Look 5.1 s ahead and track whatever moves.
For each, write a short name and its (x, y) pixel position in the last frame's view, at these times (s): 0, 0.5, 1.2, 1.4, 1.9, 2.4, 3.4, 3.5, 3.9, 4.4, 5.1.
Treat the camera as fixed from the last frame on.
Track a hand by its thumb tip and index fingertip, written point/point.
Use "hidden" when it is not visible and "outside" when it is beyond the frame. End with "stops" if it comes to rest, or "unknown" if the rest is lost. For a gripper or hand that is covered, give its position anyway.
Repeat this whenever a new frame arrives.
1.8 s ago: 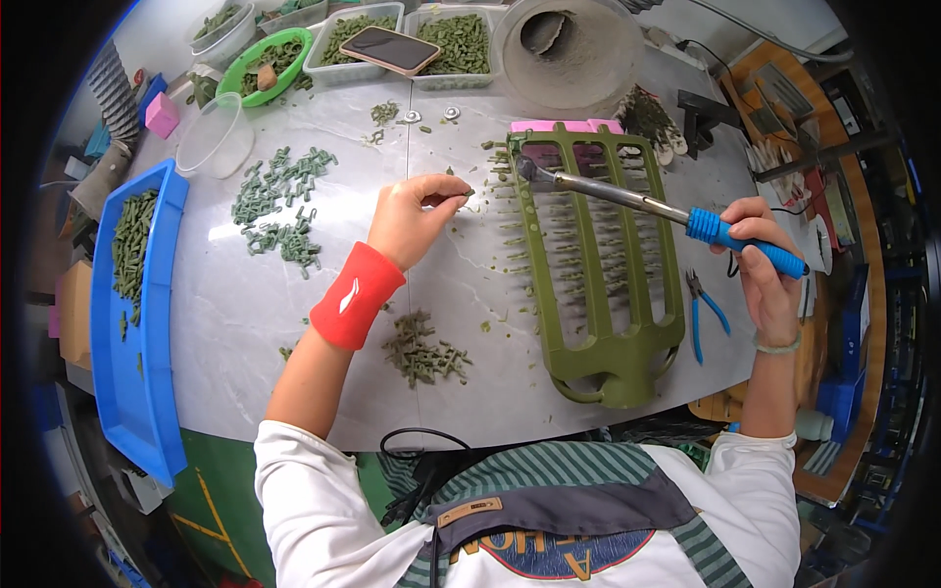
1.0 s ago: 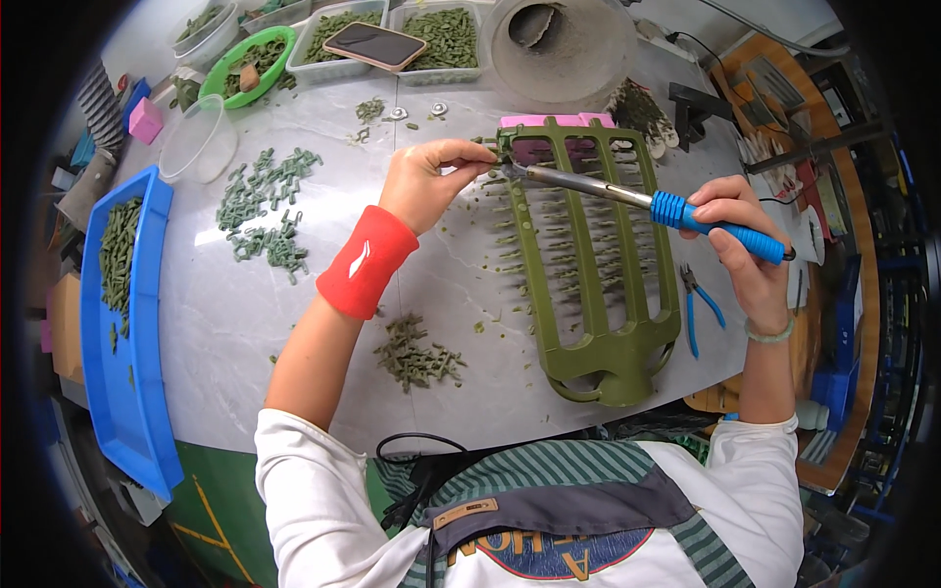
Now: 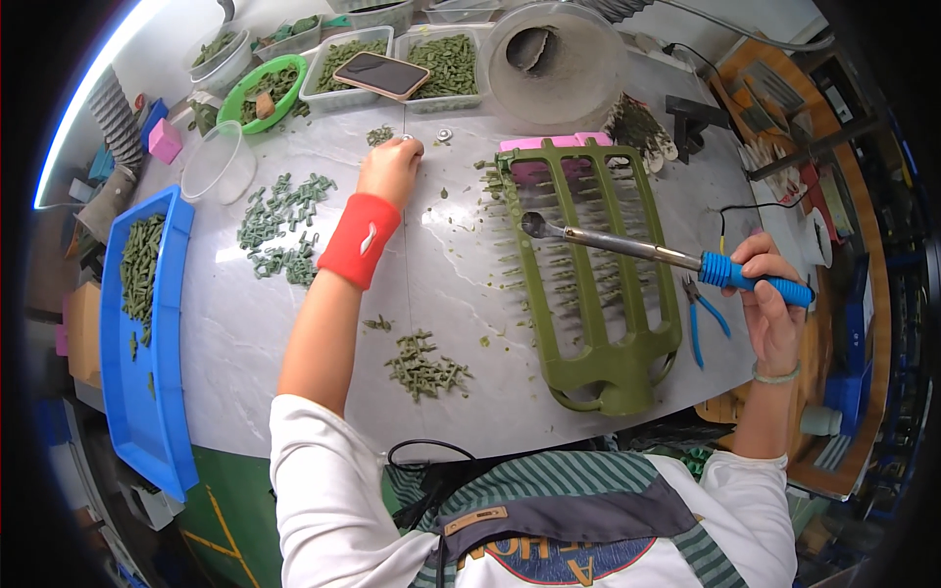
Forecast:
blue-handled soldering iron: (673, 259) (676, 280) (685, 316) (685, 319) (675, 312) (663, 308) (690, 334) (690, 334) (688, 342) (699, 363) (710, 394)
left hand: (416, 157)/(416, 152) (405, 258)/(407, 250) (426, 285)/(427, 276) (421, 285)/(421, 277) (472, 278)/(474, 267) (501, 269)/(504, 256) (366, 176)/(365, 172) (384, 172)/(384, 168) (391, 181)/(390, 178) (466, 126)/(467, 118) (450, 73)/(452, 74)
right hand: (761, 289)/(744, 273) (765, 308)/(750, 293) (770, 346)/(755, 331) (771, 349)/(757, 334) (759, 345)/(744, 329) (734, 340)/(720, 320) (773, 367)/(756, 347) (773, 365)/(756, 348) (773, 371)/(758, 353) (779, 396)/(766, 378) (787, 428)/(775, 413)

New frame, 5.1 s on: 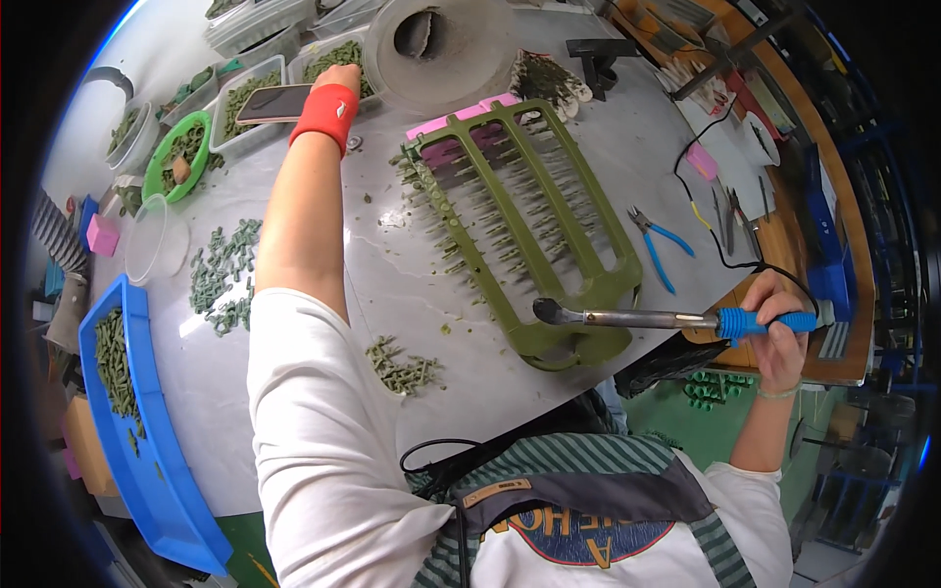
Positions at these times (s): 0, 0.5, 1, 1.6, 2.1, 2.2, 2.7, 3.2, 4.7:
blue-handled soldering iron: (685, 320) (695, 321) (692, 321) (683, 312) (683, 315) (683, 315) (684, 317) (674, 321) (712, 263)
left hand: (347, 84)/(349, 84) (347, 86)/(352, 83) (323, 104)/(324, 96) (405, 323)/(407, 311) (404, 325)/(413, 312) (408, 326)/(419, 313) (426, 336)/(424, 327) (453, 333)/(452, 324) (384, 365)/(379, 349)
right hand: (776, 333)/(759, 321) (768, 329)/(750, 319) (767, 328)/(749, 317) (763, 311)/(748, 301) (765, 311)/(749, 300) (764, 311)/(749, 299) (766, 313)/(750, 301) (759, 319)/(742, 305) (771, 254)/(755, 257)

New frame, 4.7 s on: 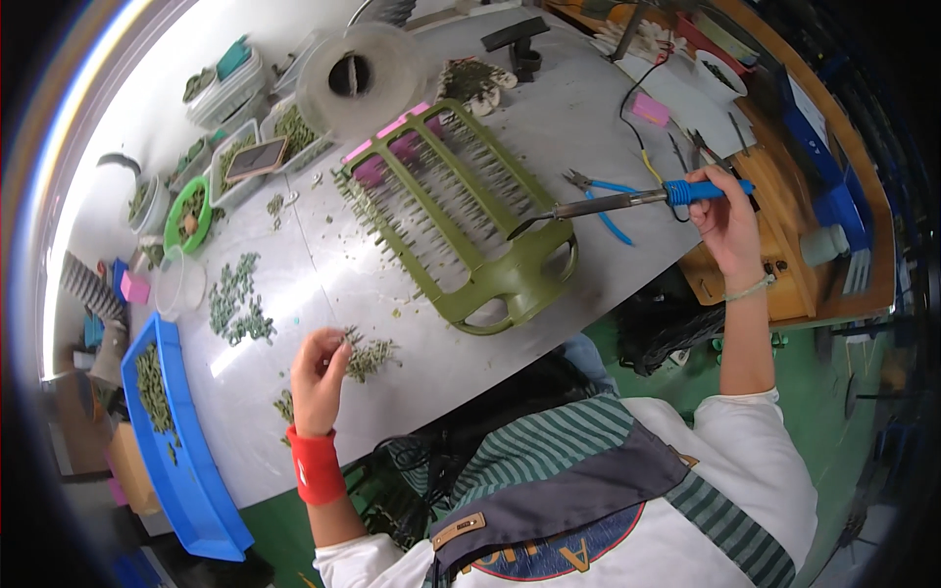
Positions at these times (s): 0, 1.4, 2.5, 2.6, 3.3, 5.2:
blue-handled soldering iron: (644, 197) (537, 29) stops
wax mold frame with teal parts: hidden (737, 368) (680, 437) (679, 436) (665, 447) (744, 242)
left hand: (348, 350)/(343, 338) (307, 376)/(313, 373) (508, 351)/(507, 346) (520, 349)/(519, 345) (554, 351)/(541, 343) (467, 353)/(450, 278)
right hand: (716, 169)/(700, 179) (765, 199)/(748, 198) (693, 450)/(691, 455) (689, 443)/(690, 450) (669, 468)/(672, 472) unknown

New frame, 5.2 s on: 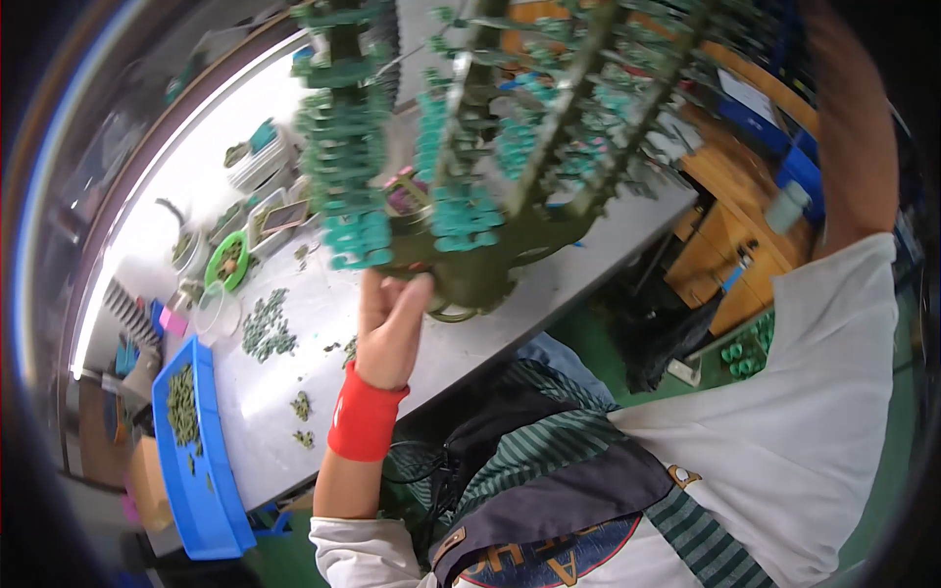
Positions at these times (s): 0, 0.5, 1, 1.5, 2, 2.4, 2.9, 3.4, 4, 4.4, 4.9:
blue-handled soldering iron: (496, 94) (496, 94) (496, 94) (502, 111) (507, 118) (512, 119) (512, 123) (498, 105) stops
wax mold frame with teal parts: (493, 132) (301, 278) (246, 382) (220, 404) (213, 426) (220, 419) (228, 442) (231, 440) (243, 468) (240, 493) (246, 450)
left hand: (415, 283)/(401, 235) (260, 433)/(267, 395) (277, 492)/(244, 495) (266, 495)/(231, 491) (234, 538)/(260, 528) (246, 502)/(237, 521) (252, 534)/(240, 522) (239, 517)/(220, 503) (253, 550)/(235, 541) (255, 554)/(244, 547) (251, 523)/(226, 514)
right hand: outside (331, 46)/(334, 54) (486, 137)/(504, 144) (524, 151)/(531, 154) (515, 74)/(516, 82) (515, 80)/(520, 86) (515, 81)/(519, 88) (368, 164)/(366, 167) (310, 212)/(312, 209) (333, 184)/(337, 182) (324, 182)/(324, 181)

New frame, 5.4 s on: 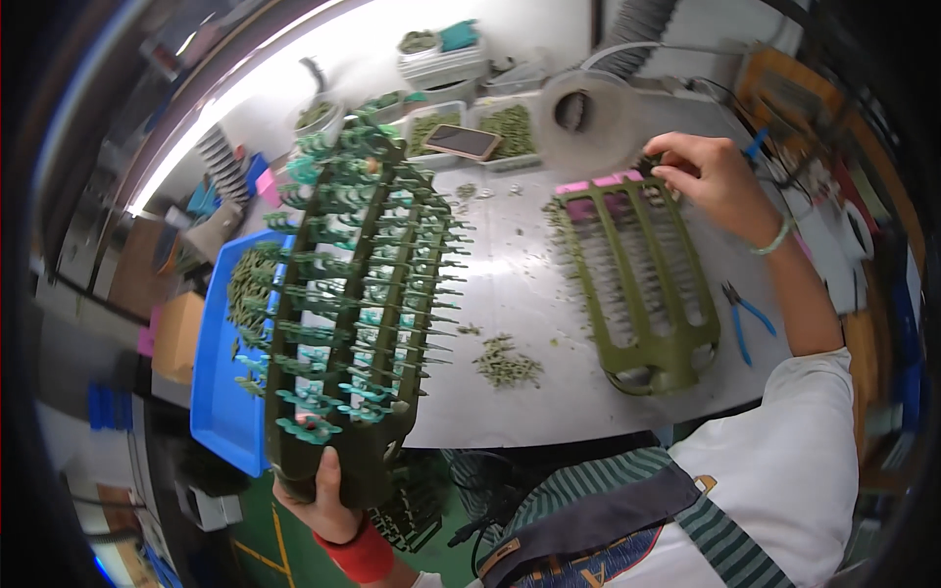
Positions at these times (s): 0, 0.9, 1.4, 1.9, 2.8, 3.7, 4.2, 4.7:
wax mold frame with teal parts: (360, 301) (413, 255) (415, 255) (430, 258) (490, 266) (402, 305) (812, 516) (809, 546)
small green wax piece: (648, 160) (712, 204) (712, 205) (716, 205) (534, 296) hidden hidden hidden
left hand: (329, 453)/(290, 424) (379, 414)/(351, 385) (390, 413)/(361, 389) (401, 419)/(373, 391) (467, 404)/(446, 362) (310, 481)/(288, 429) (491, 381)/(525, 309) (676, 404)/(694, 399)
right hand: (663, 165)/(659, 159) (716, 207)/(717, 210) (717, 207)/(718, 211) (722, 206)/(721, 209) (577, 277)/(572, 269) (583, 86)/(561, 106) unknown

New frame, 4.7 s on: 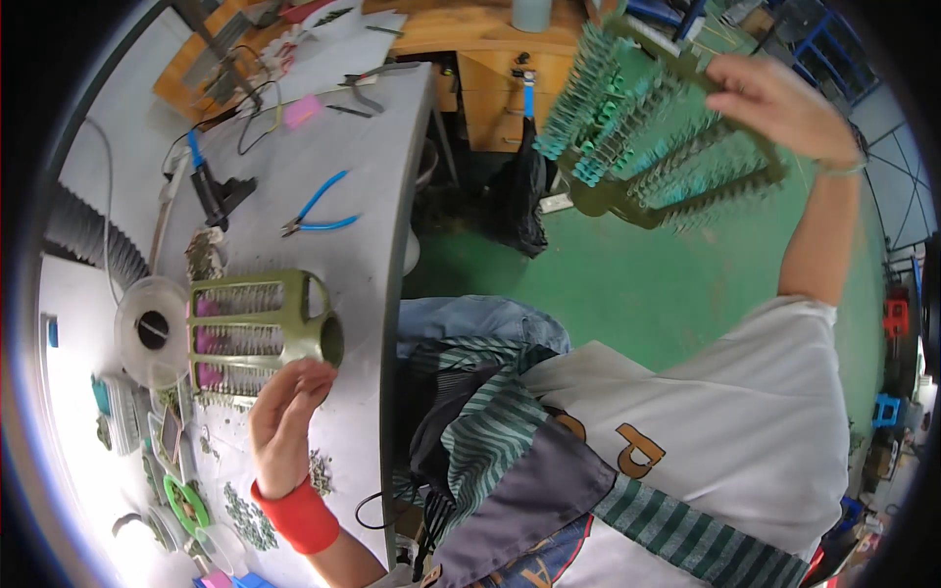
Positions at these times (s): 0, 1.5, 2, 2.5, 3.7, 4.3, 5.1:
blue-handled soldering iron: (204, 176) (204, 176) (204, 176) (204, 176) (204, 176) (204, 176) (227, 169)
olive green wax mold frame: (257, 331) (257, 331) (257, 331) (261, 344) (258, 350) (255, 354) (258, 361)
wax mold frame with teal parts: (654, 132) (597, 244) hidden hidden hidden hidden hidden
left hand: (301, 395)/(309, 364) (307, 466)/(310, 446) (323, 495)/(319, 477) (327, 401)/(312, 385) (348, 423)/(361, 404) (317, 422)/(322, 395) (337, 478)/(349, 467)
right hand: (715, 102)/(724, 92) (457, 190)/(466, 202) (207, 107)/(215, 114) (352, 394)/(286, 380) (327, 332)/(291, 321) (307, 327)/(283, 323) (195, 135)/(207, 132)

